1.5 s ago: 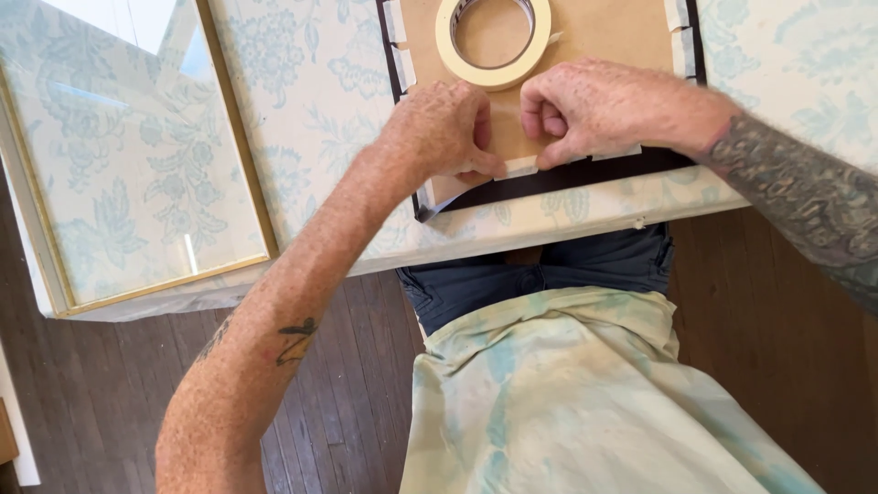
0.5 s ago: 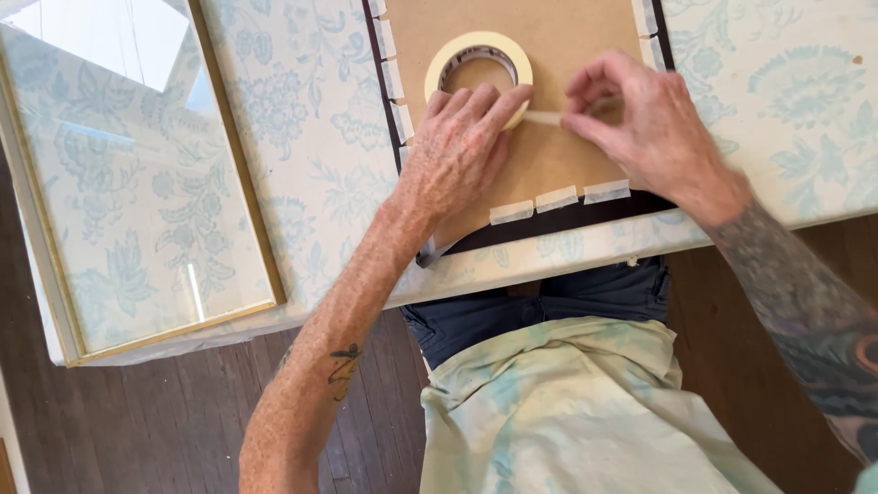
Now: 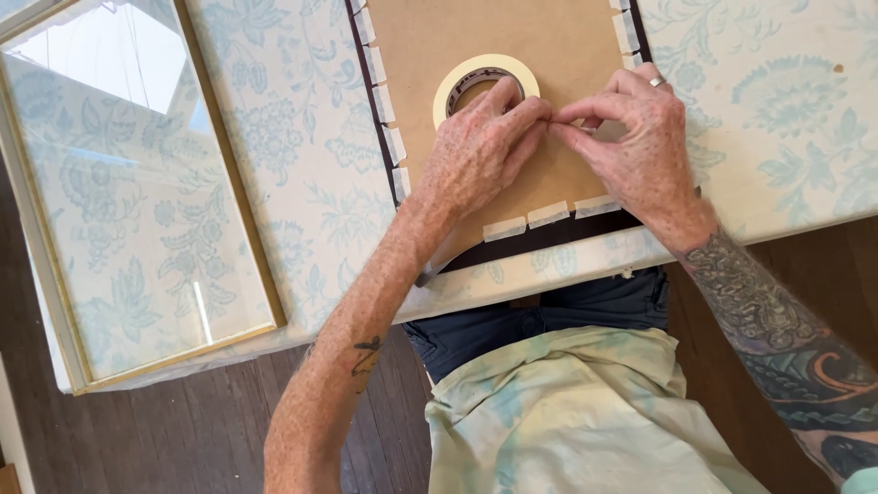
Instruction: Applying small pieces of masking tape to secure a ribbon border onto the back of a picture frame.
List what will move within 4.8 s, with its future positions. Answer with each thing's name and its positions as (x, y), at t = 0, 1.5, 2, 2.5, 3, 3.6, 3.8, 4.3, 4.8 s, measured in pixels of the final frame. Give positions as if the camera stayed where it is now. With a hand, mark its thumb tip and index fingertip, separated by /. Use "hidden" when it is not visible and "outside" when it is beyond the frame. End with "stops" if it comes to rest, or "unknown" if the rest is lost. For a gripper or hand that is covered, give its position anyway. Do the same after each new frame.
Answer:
masking tape roll: (486, 103) (488, 137) stops
piece of masking tape: (576, 125) (464, 240) (456, 250) stops
dark ribbon border: (551, 235) (524, 246) (517, 248) (516, 248) (518, 248) (512, 250) (508, 254) (475, 261) (470, 262)
left hand: (543, 124)/(542, 115) (423, 274)/(421, 264) (413, 269)/(422, 268) (412, 267)/(401, 250) stops
right hand: (552, 127)/(566, 113) (472, 245)/(466, 236) (461, 247)/(461, 242) (455, 250)/(461, 227) (457, 255)/(464, 225) (459, 252)/(463, 226) (459, 255)/(461, 228) (447, 257)/(457, 232) (453, 259)/(461, 228)

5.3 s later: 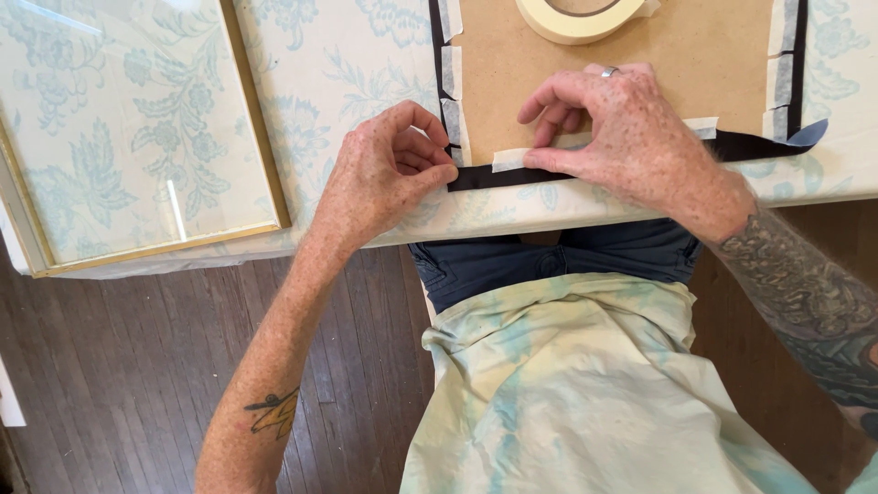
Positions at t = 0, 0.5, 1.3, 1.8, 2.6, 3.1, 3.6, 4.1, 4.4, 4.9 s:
dark ribbon border: (535, 176) (525, 180) (524, 178) (561, 174) (593, 168) (588, 167) (597, 164) (600, 160) (623, 165) (623, 165)
left hand: (451, 172)/(442, 151) (450, 173)/(459, 151) (505, 176)/(511, 151) (501, 172)/(496, 148) (499, 165)/(492, 137) (490, 164)/(493, 139) (484, 157)/(496, 124) (497, 170)/(471, 123) (477, 150)/(477, 126) (538, 221)/(528, 160)
right hand: (527, 162)/(527, 127) (522, 175)/(516, 147) (527, 179)/(523, 153) (521, 165)/(549, 160) (522, 157)/(548, 161) (522, 158)/(541, 150) (527, 162)/(537, 154) (528, 161)/(548, 132) (542, 129)/(537, 118) (589, 193)/(548, 150)

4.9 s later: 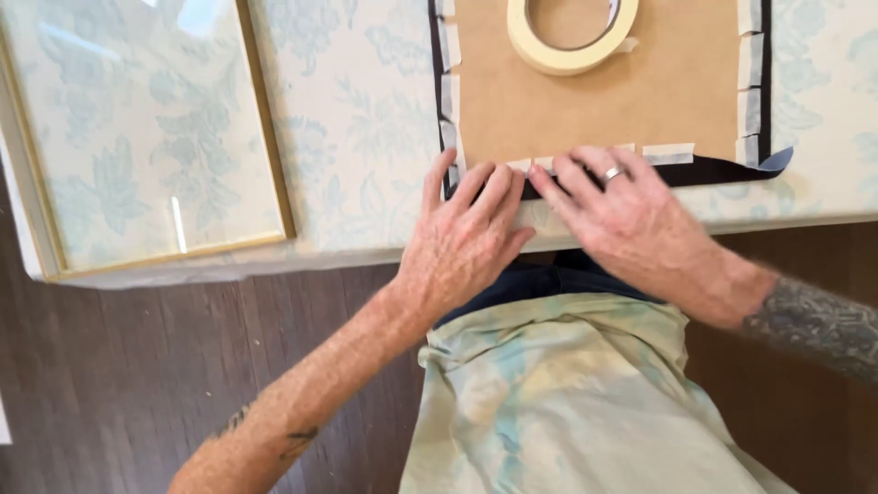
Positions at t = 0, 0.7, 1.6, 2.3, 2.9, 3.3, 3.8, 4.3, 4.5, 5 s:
masking tape roll: (572, 19) (572, 19) (572, 19) (572, 19) outside (578, 20) (582, 11) (594, 3) (600, 0) outside
piece of masking tape: hidden hidden hidden hidden hidden hidden (653, 53) (718, 41) (723, 38) (692, 47)
left hand: (529, 232)/(519, 173) (559, 230)/(534, 153) (643, 238)/(633, 134) (669, 235)/(660, 123) (583, 56)/(610, 20) (592, 87)/(637, 25) (607, 72)/(651, 14) (668, 37)/(671, 21) (678, 20)/(684, 12) outside
right hand: (576, 206)/(538, 164) (604, 202)/(581, 151) (729, 144)/(708, 105) (797, 141)/(769, 97) (621, 40)/(645, 10) (651, 43)/(661, 22) (677, 62)/(697, 40) (674, 40)/(699, 14) (679, 28)/(704, 14) (666, 38)/(684, 38)

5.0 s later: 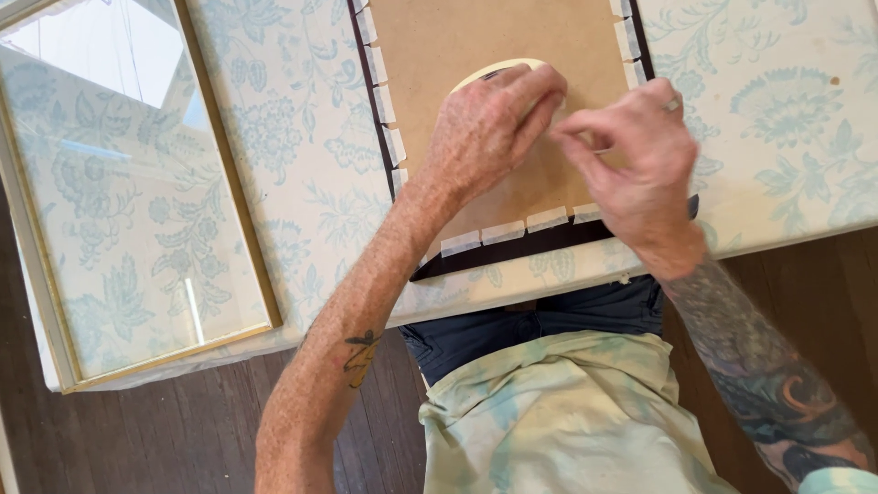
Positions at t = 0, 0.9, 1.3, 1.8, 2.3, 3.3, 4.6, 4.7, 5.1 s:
masking tape roll: (502, 93) (502, 156) stops
piece of masking tape: (576, 137) (462, 258) (440, 254) (368, 239) (374, 228) (366, 226) (421, 264) (417, 264) (413, 269)
dark ribbon border: (549, 237) (549, 237) (489, 255) (548, 242) (552, 242) (554, 240) (482, 258) (475, 258) (466, 263)
left hand: (558, 97)/(553, 97) (422, 291)/(404, 276) (419, 280)/(400, 259) (404, 280)/(383, 268) (412, 282)/(394, 280) (402, 278)/(410, 269) (404, 269)/(382, 261) stops
right hand: (555, 132)/(568, 131) (470, 252)/(474, 248) (451, 253)/(450, 248) (416, 276)/(374, 242) (419, 272)/(381, 235) (412, 273)/(375, 233) (425, 265)/(409, 242) (420, 259)/(409, 243) (417, 264)/(417, 246)

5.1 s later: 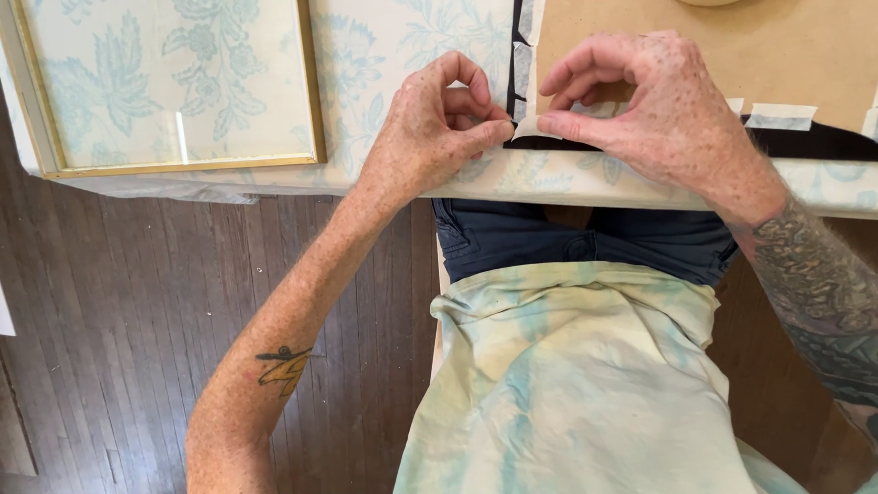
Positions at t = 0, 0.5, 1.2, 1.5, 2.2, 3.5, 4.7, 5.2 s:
dark ribbon border: (576, 145) (557, 143) (546, 142) (544, 142) (540, 142) (530, 141) (567, 142) (566, 141)

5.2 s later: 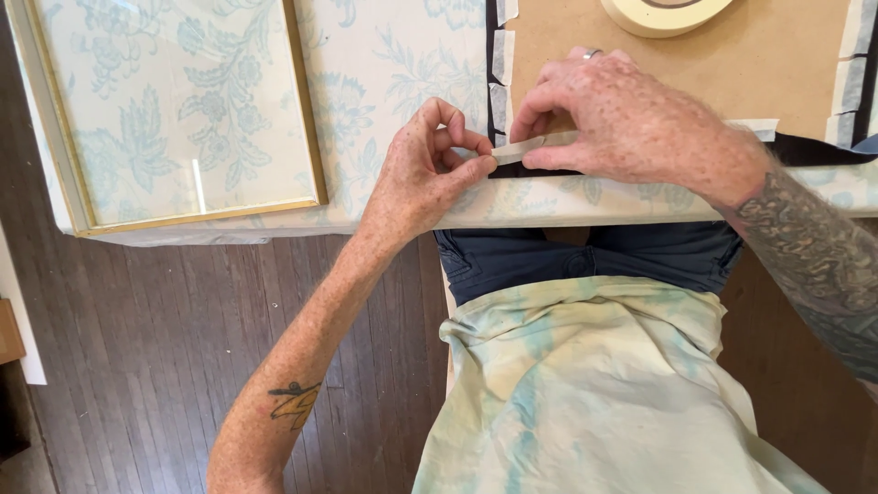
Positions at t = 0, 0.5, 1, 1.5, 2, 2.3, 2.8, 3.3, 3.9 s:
dark ribbon border: (542, 172) (589, 169) (581, 172) (591, 171) (581, 174) (560, 172) (600, 167) (560, 170) (551, 172)
left hand: (492, 159)/(457, 144) (491, 161)/(455, 148) (510, 166)/(491, 140) (504, 162)/(496, 134) (488, 161)/(492, 132) (482, 157)/(487, 123) (485, 156)/(484, 118) (484, 153)/(487, 119) (483, 148)/(502, 150)
right hand: (527, 162)/(523, 148) (513, 161)/(538, 161) (513, 160)/(531, 162) (509, 161)/(526, 155) (511, 161)/(532, 159) (510, 156)/(533, 151) (521, 140)/(536, 145) (509, 157)/(528, 147) (508, 157)/(526, 146)

